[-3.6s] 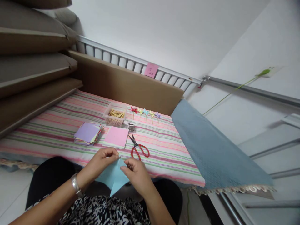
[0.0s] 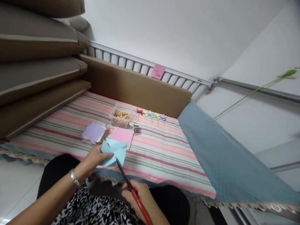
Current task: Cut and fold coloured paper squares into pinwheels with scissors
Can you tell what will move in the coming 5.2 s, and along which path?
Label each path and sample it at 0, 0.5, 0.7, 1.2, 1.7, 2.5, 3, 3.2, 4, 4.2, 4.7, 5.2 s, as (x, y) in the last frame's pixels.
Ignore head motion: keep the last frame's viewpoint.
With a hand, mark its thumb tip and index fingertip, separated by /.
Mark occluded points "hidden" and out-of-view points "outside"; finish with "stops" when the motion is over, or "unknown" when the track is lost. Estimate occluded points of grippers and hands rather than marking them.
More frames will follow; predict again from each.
light blue paper square: (114, 153) (114, 153) (114, 153) (115, 153) (114, 151) (125, 170) (127, 159) (123, 155) (116, 154) stops
red-handled scissors: (131, 188) (131, 189) (132, 189) (132, 189) (132, 188) (139, 163) (144, 161) (141, 162) (141, 192) stops
left hand: (115, 154)/(115, 149) (115, 154)/(115, 149) (115, 154)/(115, 148) (116, 153)/(115, 148) (116, 152)/(115, 148) (126, 171)/(127, 167) (126, 160)/(129, 158) (124, 157)/(126, 153) (117, 156)/(118, 151) stops
right hand: (123, 192)/(122, 190) (123, 193)/(123, 191) (123, 193)/(123, 191) (124, 192)/(124, 191) (127, 195)/(125, 190) (133, 167)/(132, 152) (136, 161)/(140, 150) (134, 164)/(138, 152) (132, 201)/(131, 192) stops

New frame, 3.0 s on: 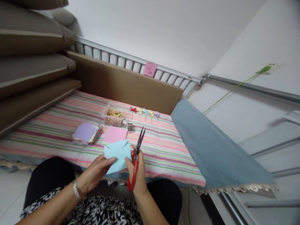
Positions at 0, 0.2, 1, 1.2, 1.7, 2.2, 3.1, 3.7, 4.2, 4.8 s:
light blue paper square: (118, 156) (115, 153) (108, 152) (108, 153) (108, 154) (108, 154) (107, 151) (117, 173) (122, 161) (120, 159)
red-handled scissors: (136, 157) (133, 158) (133, 187) (133, 188) (132, 187) (132, 187) (133, 190) (140, 161) (139, 158) (136, 160)
left hand: (117, 158)/(121, 156) (115, 154)/(118, 151) (108, 154)/(110, 149) (109, 154)/(110, 149) (109, 155)/(111, 151) (109, 156)/(110, 151) (107, 153)/(109, 147) (115, 175)/(119, 172) (115, 154)/(118, 155) (120, 158)/(125, 155)
right hand: (127, 158)/(132, 146) (126, 161)/(130, 148) (124, 196)/(124, 188) (124, 195)/(124, 189) (122, 195)/(122, 188) (123, 195)/(123, 190) (133, 199)/(127, 195) (130, 166)/(133, 150) (130, 161)/(133, 150) (127, 160)/(131, 152)

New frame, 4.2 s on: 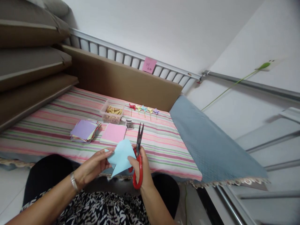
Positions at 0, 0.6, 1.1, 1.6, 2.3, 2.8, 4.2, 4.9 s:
light blue paper square: (121, 157) (119, 155) (110, 151) (110, 154) (110, 155) (110, 154) (111, 154) (113, 163)
red-handled scissors: (138, 155) (135, 157) (136, 180) (136, 185) (135, 185) (135, 184) (136, 184) (153, 170)
left hand: (114, 151)/(117, 152) (119, 155)/(124, 152) (109, 151)/(112, 149) (110, 154)/(114, 147) (111, 155)/(114, 149) (111, 154)/(115, 147) (111, 154)/(113, 151) (112, 163)/(114, 159)
right hand: (129, 157)/(133, 147) (126, 157)/(130, 149) (128, 186)/(125, 175) (129, 193)/(127, 188) (128, 190)/(125, 186) (128, 193)/(126, 187) (129, 191)/(127, 185) (146, 176)/(143, 162)

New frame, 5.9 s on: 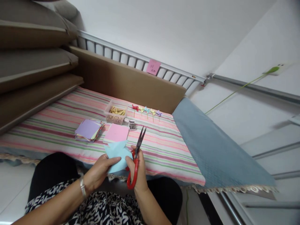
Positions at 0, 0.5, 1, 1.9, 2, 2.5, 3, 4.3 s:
light blue paper square: (119, 156) (112, 151) (112, 152) (113, 153) (113, 153) (114, 153) (115, 153) (109, 148)
red-handled scissors: (136, 157) (140, 181) (137, 188) (137, 187) (137, 187) (136, 187) (138, 187) (148, 167)
left hand: (122, 157)/(126, 153) (113, 151)/(115, 150) (114, 153)/(115, 152) (115, 154)/(117, 153) (115, 154)/(117, 153) (115, 154)/(118, 154) (116, 154)/(119, 152) (110, 148)/(115, 144)
right hand: (128, 156)/(131, 147) (132, 185)/(129, 171) (127, 197)/(127, 189) (128, 194)/(127, 188) (127, 194)/(127, 188) (128, 193)/(127, 186) (128, 193)/(128, 187) (149, 168)/(145, 159)

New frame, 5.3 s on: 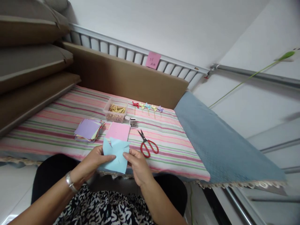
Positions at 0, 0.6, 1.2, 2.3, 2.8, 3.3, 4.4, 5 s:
light blue paper square: (116, 156) (116, 157) (116, 153) (123, 122) (120, 130) (117, 132) (120, 133) (115, 132)
left hand: (117, 156)/(118, 151) (117, 158)/(119, 154) (115, 154)/(117, 152) (121, 126)/(124, 126) (113, 120)/(121, 121) (114, 126)/(116, 127) (113, 125)/(116, 127) (115, 131)/(119, 131)
right hand: (124, 153)/(124, 155) (124, 153)/(124, 155) (127, 150)/(125, 152) (132, 128)/(129, 125) (133, 136)/(128, 132) (130, 135)/(125, 132) (126, 133)/(126, 134) (119, 130)/(122, 130)

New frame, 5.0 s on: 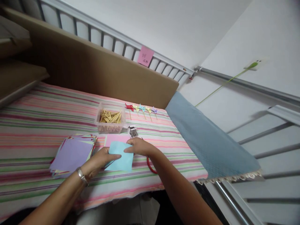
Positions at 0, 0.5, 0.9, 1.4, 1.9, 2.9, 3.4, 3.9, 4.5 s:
light blue paper square: (120, 156) (121, 157) (120, 156) (127, 138) (121, 140) (115, 148) (114, 145) (114, 143) (117, 146)
right hand: (126, 152)/(130, 152) (126, 153)/(128, 153) (125, 151)/(126, 151) (134, 138)/(134, 139) (123, 139)/(122, 139) (125, 143)/(126, 136) (118, 159)/(112, 155) (117, 157)/(115, 158) (118, 154)/(118, 154)

